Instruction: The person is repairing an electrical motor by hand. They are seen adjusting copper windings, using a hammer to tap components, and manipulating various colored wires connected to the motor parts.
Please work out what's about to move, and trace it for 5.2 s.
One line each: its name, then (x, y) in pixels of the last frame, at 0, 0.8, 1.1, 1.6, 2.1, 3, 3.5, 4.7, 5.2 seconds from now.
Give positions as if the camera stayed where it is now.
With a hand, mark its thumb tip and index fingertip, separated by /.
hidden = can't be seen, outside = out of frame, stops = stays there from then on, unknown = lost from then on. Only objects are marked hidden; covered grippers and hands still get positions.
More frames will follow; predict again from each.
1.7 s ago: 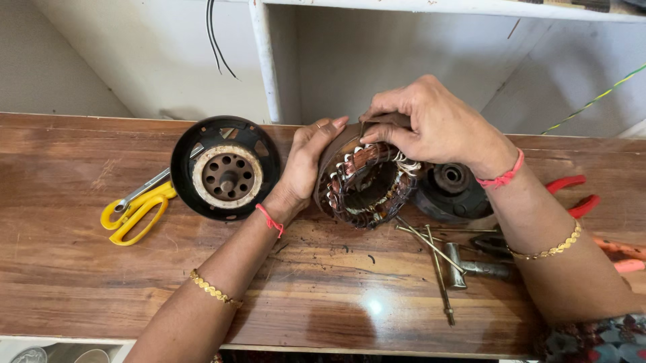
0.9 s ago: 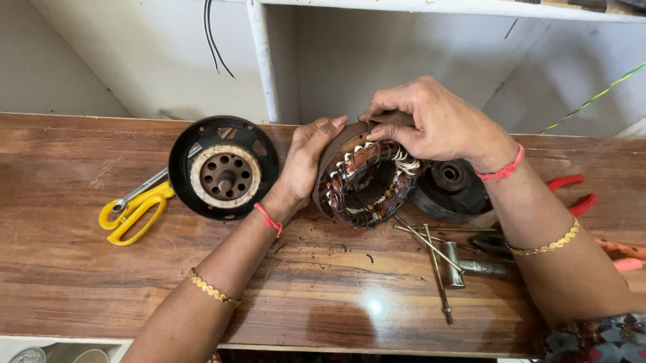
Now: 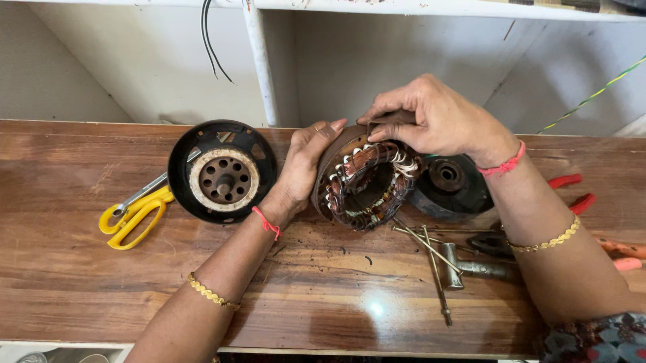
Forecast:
dark sandpaper piece: (392, 120) (385, 122) (390, 121) (395, 120) (396, 120) (389, 120) (419, 85) (391, 117) (400, 125)
right hand: (371, 138)/(360, 123) (371, 138)/(369, 125) (374, 137)/(367, 123) (374, 138)/(367, 124) (373, 138)/(365, 125) (374, 137)/(372, 125) (397, 100)/(393, 90) (373, 133)/(351, 117) (382, 139)/(369, 124)

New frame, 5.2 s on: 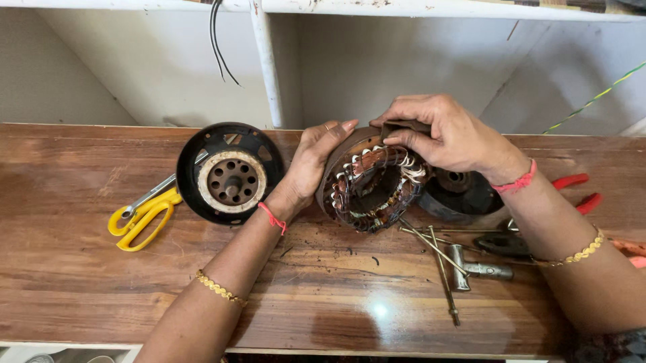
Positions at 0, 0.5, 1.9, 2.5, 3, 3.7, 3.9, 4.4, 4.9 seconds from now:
right hand: (388, 141)/(375, 126) (386, 140)/(381, 130) (383, 145)/(385, 134) stops

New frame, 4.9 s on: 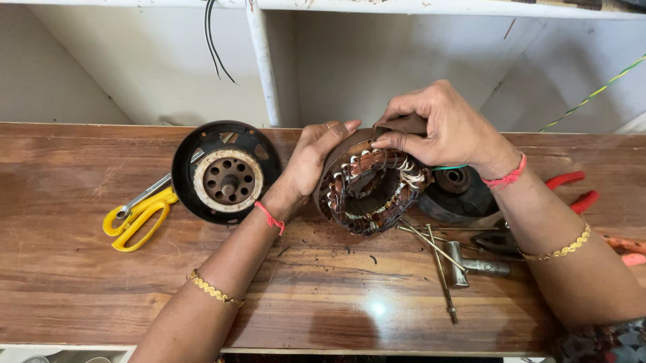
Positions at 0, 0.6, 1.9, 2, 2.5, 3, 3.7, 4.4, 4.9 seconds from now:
motor stator with copper windings: (367, 184) (371, 179) (370, 177) (370, 176) (369, 178) (371, 194) (355, 185) (352, 185) (359, 189)
dark sandpaper piece: (401, 126) (480, 109) (410, 269) stops
black motor end cover with bearing hub: (456, 186) (456, 186) (456, 186) (456, 186) (466, 173) (504, 189) (503, 187) (483, 188) (514, 170)
black-sleeved lead with red and dark wires: hidden (403, 128) (403, 128) (403, 128) (403, 128) (418, 131) (426, 131) (420, 131) (420, 125)
left hand: (350, 123)/(360, 144) (347, 119)/(358, 139) (362, 143)/(358, 139) (361, 142)/(358, 123) (362, 140)/(358, 122) (360, 147)/(363, 145) (321, 124)/(331, 123) (323, 105)/(323, 107) (426, 94)/(392, 127)
right hand: (379, 146)/(381, 132) (478, 115)/(459, 96) (509, 123)/(489, 106) (512, 120)/(502, 96) (477, 140)/(468, 128) (506, 153)/(496, 132) (495, 149)/(499, 125) (491, 150)/(495, 126) (488, 142)/(497, 117)

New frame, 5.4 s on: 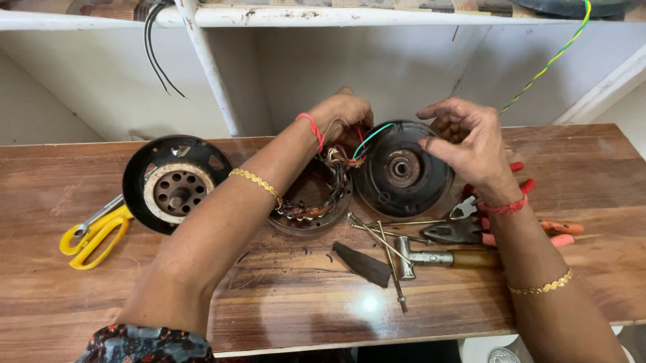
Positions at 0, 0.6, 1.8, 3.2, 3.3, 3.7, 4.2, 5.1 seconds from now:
black motor end cover with bearing hub: (403, 168) (398, 163) (405, 159) (411, 158) (412, 156) (413, 160) (407, 168) (405, 172)
black-sleeved lead with red and dark wires: (361, 129) (329, 85) (337, 74) (331, 86) (337, 86) (336, 87) (339, 86) (342, 89)
left hand: (369, 124)/(367, 121) (330, 78)/(347, 100) (359, 78)/(357, 97) (328, 60)/(329, 72) (339, 70)/(334, 79) (347, 85)/(341, 84) (363, 94)/(346, 92) (359, 96)/(351, 99)
right hand: (424, 142)/(422, 118) (431, 151)/(415, 120) (438, 143)/(423, 114) (450, 147)/(435, 116) (448, 144)/(437, 119) (449, 145)/(435, 111) (424, 149)/(419, 127) (420, 154)/(414, 130)

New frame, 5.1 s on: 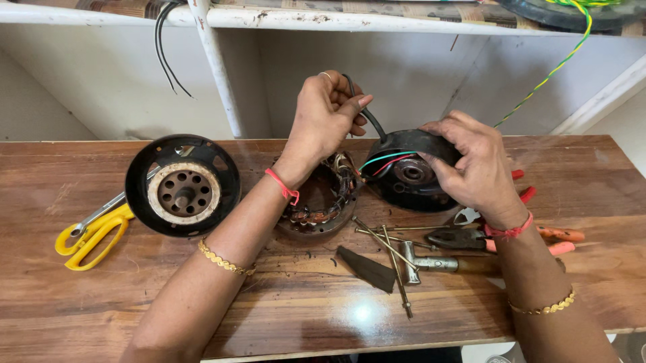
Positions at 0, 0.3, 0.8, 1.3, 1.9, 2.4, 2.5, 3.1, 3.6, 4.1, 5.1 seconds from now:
black motor end cover with bearing hub: (414, 171) (416, 170) (417, 170) (421, 173) (435, 179) stops
black-sleeved lead with red and dark wires: (351, 89) (360, 85) (359, 88) (362, 84) (379, 107) (363, 71) (364, 70) (348, 42) (354, 60) (348, 63) (343, 70)
left hand: (368, 95)/(360, 98) (372, 97)/(364, 100) (377, 104)/(370, 95) (388, 106)/(382, 98) (365, 141)/(366, 110) (323, 75)/(333, 65) (322, 77)/(331, 67) (314, 41)/(328, 21) (310, 62)/(336, 45) (309, 65)/(328, 49) (322, 71)/(321, 63)
right hand: (428, 154)/(423, 130) (430, 155)/(424, 131) (429, 154)/(424, 130) (386, 136)/(390, 120) (429, 133)/(422, 132) (420, 131)/(409, 119) (419, 130)/(408, 118) (422, 126)/(412, 122) (422, 128)/(412, 95) (433, 109)/(415, 102) (432, 109)/(417, 96)

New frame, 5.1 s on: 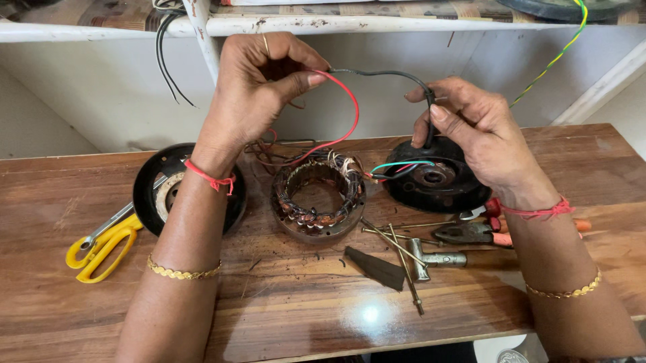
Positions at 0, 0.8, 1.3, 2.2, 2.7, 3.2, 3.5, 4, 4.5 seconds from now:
black motor end cover with bearing hub: (436, 175) (435, 174) (431, 173) (429, 173) (435, 167) (448, 149) (450, 151) (434, 169) (422, 196)
black-sleeved lead with red and dark wires: (341, 74) (258, 75) (306, 65) (354, 95) (354, 97) (340, 103) (330, 102) (305, 102) (293, 109)
left hand: (320, 75)/(319, 67) outside unknown
right hand: (430, 109)/(415, 96) (445, 98)/(435, 89) (429, 108)/(446, 69) (401, 117)/(404, 108) (408, 124)/(410, 108) (439, 120)/(437, 104) (445, 131)/(441, 110) (447, 146)/(446, 131) (416, 171)/(407, 138)

